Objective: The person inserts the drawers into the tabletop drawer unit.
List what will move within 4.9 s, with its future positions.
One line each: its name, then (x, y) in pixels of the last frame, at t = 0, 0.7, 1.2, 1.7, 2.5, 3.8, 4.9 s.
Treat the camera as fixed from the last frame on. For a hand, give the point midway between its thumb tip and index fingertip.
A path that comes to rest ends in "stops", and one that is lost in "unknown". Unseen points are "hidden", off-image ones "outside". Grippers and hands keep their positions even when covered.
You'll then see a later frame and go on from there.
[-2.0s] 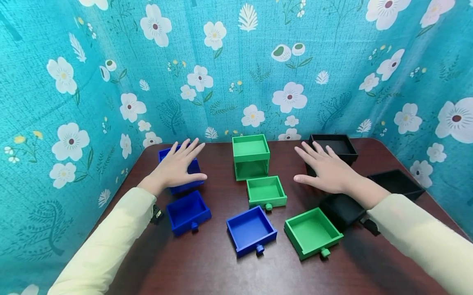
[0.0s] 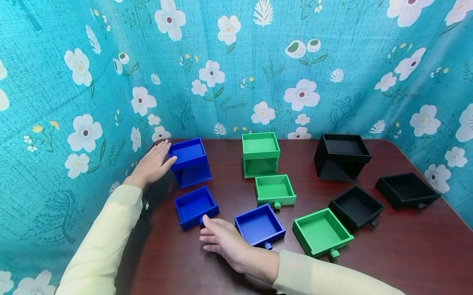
blue drawer with knob: (197, 207) (197, 207) (197, 207) (197, 207) (200, 196) (197, 185) (197, 184)
right hand: (207, 220) (207, 219) (204, 220) (203, 220) (205, 212) (204, 196) (204, 192)

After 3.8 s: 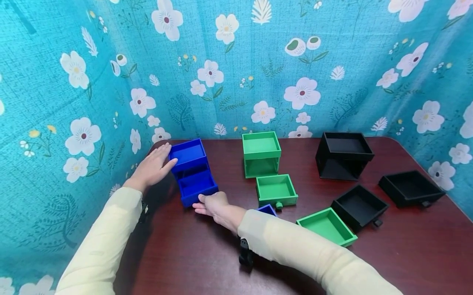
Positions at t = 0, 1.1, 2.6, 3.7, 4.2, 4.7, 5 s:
blue drawer with knob: (197, 186) (197, 185) (194, 180) stops
right hand: (205, 197) (205, 194) (198, 188) (198, 184) stops

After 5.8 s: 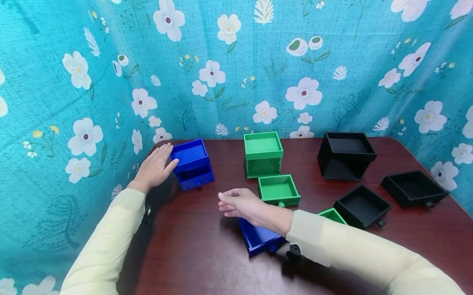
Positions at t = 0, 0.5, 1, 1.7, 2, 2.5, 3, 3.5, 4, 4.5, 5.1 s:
blue drawer with knob: (261, 235) (261, 235) (261, 235) (261, 235) (261, 235) (261, 235) (267, 228) (266, 229) (255, 221) (234, 201) (212, 190)
right hand: (222, 197) (246, 205) (275, 220) (285, 248) (283, 256) (280, 255) (274, 253) (274, 252) (263, 244) (242, 220) (219, 207)

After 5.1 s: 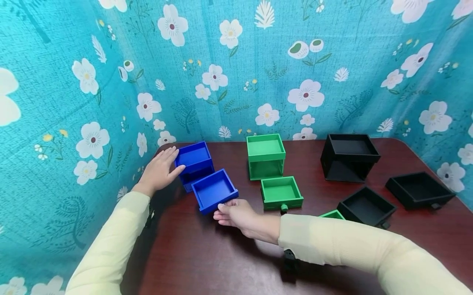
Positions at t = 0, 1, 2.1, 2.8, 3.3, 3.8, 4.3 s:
blue drawer with knob: (214, 191) (202, 183) (200, 181) (198, 177) stops
right hand: (222, 208) (206, 199) (205, 195) (201, 189) (200, 187) (200, 184) (199, 183)

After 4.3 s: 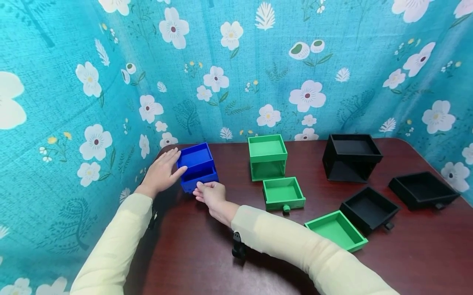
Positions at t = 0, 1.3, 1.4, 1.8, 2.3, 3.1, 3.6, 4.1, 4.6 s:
right hand: (201, 184) (202, 176) (202, 176) (202, 177) (206, 178) (221, 186) (241, 193) (274, 189) (294, 189)

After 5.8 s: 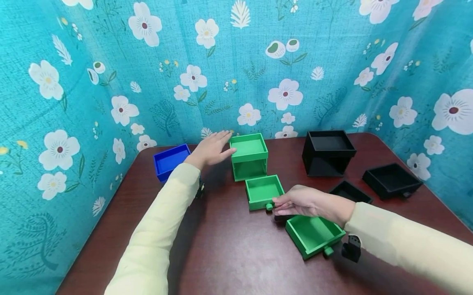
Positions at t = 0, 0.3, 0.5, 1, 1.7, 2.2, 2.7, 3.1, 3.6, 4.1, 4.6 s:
green drawer with knob: (265, 192) (265, 192) (265, 192) (265, 189) (265, 182) (262, 180) (259, 180) (257, 179) (256, 179) stops
right hand: (277, 203) (273, 206) (273, 208) (272, 207) (271, 202) (266, 201) (261, 199) (260, 196) stops

